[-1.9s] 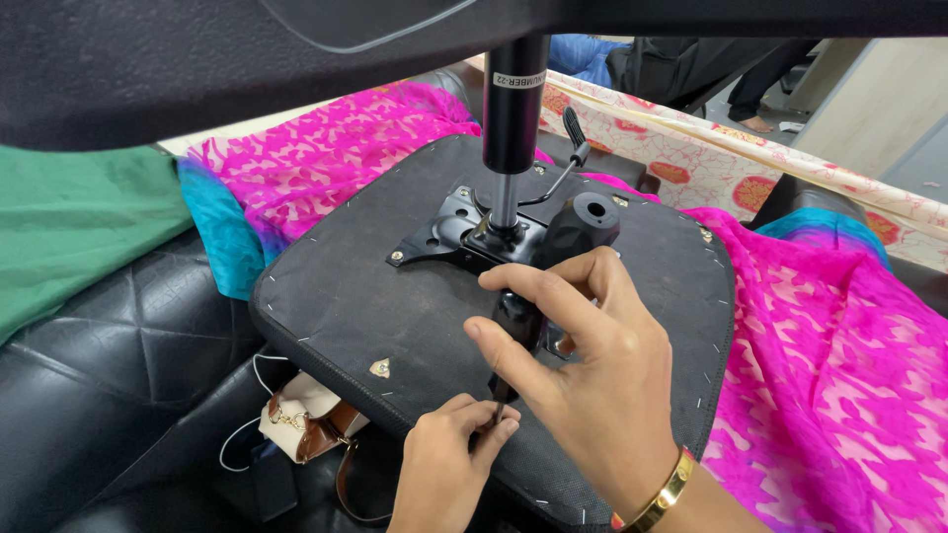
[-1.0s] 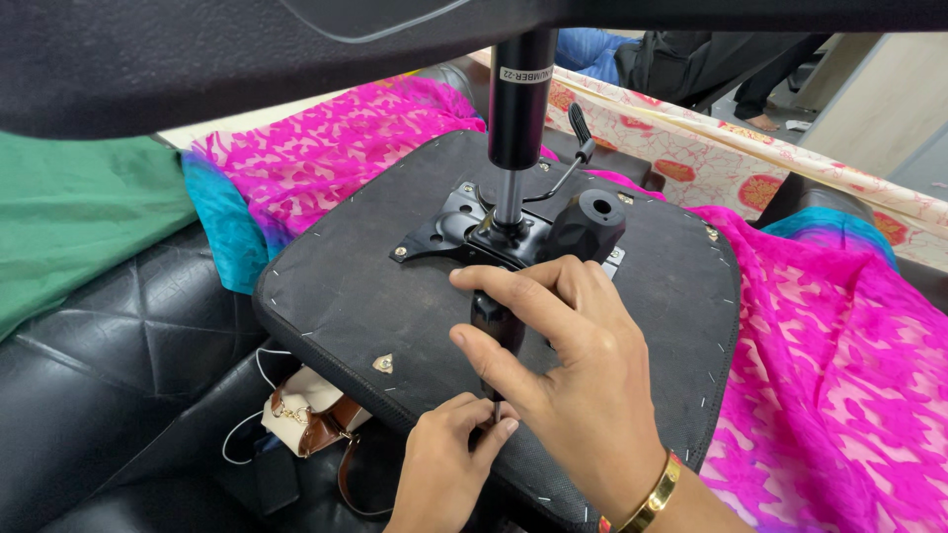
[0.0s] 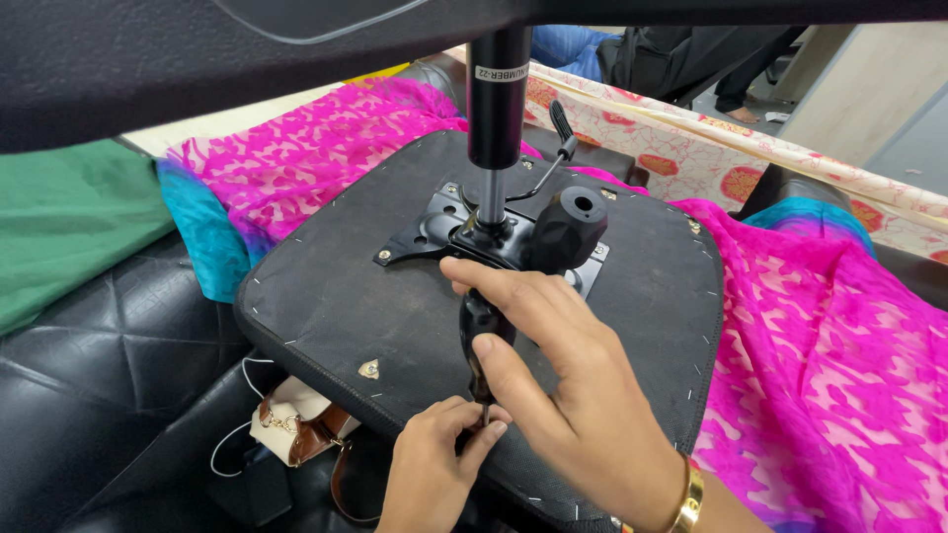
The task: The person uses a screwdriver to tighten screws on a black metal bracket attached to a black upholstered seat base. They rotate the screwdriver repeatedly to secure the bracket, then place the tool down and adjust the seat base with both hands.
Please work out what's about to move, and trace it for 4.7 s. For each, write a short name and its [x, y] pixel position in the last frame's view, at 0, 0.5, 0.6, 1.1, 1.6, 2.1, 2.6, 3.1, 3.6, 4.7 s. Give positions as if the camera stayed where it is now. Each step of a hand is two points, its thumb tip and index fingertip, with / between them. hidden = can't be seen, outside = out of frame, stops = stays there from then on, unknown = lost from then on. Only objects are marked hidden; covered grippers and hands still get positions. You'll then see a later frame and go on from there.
black-handled screwdriver: [483, 341] [486, 334] [484, 334] [471, 335] [495, 331] [495, 344] [493, 334] [499, 332] [522, 365] [514, 369]
left hand: [501, 421]/[501, 415] [502, 424]/[502, 418] [501, 425]/[502, 421] [503, 427]/[489, 425] [531, 417]/[490, 337] [547, 355]/[529, 363] [535, 349]/[511, 366] [535, 345]/[528, 366] [563, 360]/[554, 373] [564, 391]/[544, 395]
right hand: [483, 348]/[457, 273] [455, 349]/[451, 286] [451, 348]/[448, 283] [435, 352]/[432, 290] [467, 346]/[465, 280] [478, 359]/[473, 298] [467, 349]/[475, 290] [463, 348]/[489, 289] [459, 367]/[522, 342] [447, 375]/[485, 336]

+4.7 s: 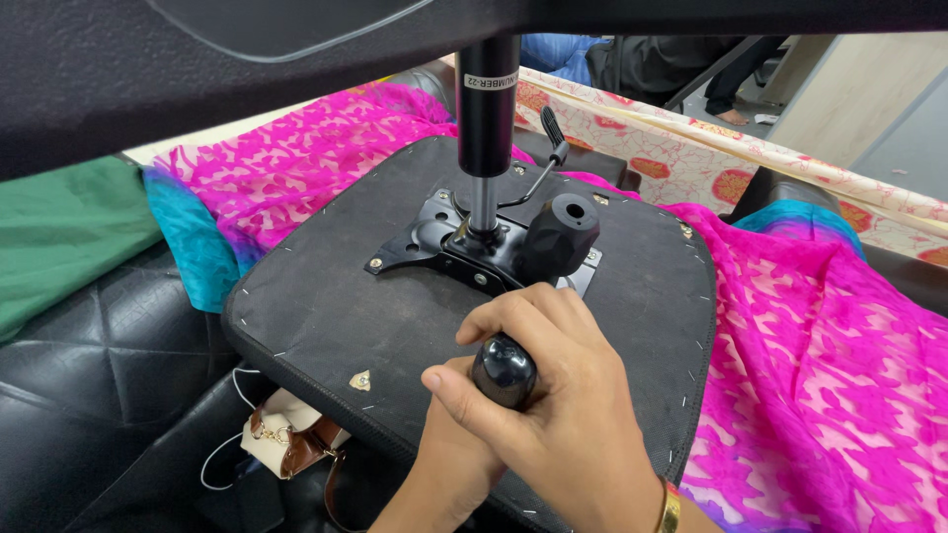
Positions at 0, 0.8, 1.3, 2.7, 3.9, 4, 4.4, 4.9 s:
black-handled screwdriver: [504, 376] [524, 355] [531, 348] [513, 348] [494, 368] [491, 368] [470, 366] [469, 358]
left hand: [555, 398]/[535, 402] [559, 376]/[549, 345] [560, 387]/[556, 373] [541, 368]/[537, 350] [530, 383]/[511, 397] [531, 377]/[510, 383] [509, 382]/[511, 378] [510, 366]/[506, 380]
right hand: [434, 383]/[473, 344] [456, 352]/[497, 332] [473, 357]/[516, 326] [470, 352]/[497, 290] [449, 374]/[478, 315] [451, 382]/[475, 318] [451, 399]/[450, 311] [437, 379]/[451, 303]

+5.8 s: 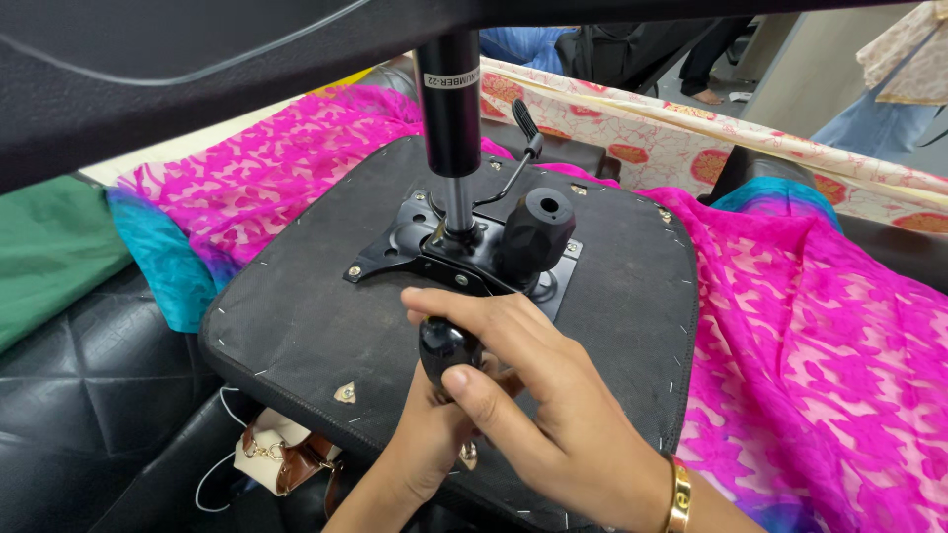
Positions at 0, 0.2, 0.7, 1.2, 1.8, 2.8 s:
black-handled screwdriver: [449, 358] [461, 345] [464, 338] [517, 380] [484, 371] [554, 405]
left hand: [501, 380]/[491, 363] [508, 379]/[501, 378] [502, 376]/[498, 364] [547, 397]/[542, 415] [518, 404]/[513, 419] [504, 424]/[485, 359]
right hand: [457, 379]/[423, 300] [451, 364]/[432, 298] [442, 367]/[445, 287] [461, 384]/[500, 350] [430, 402]/[452, 335] [539, 415]/[522, 397]

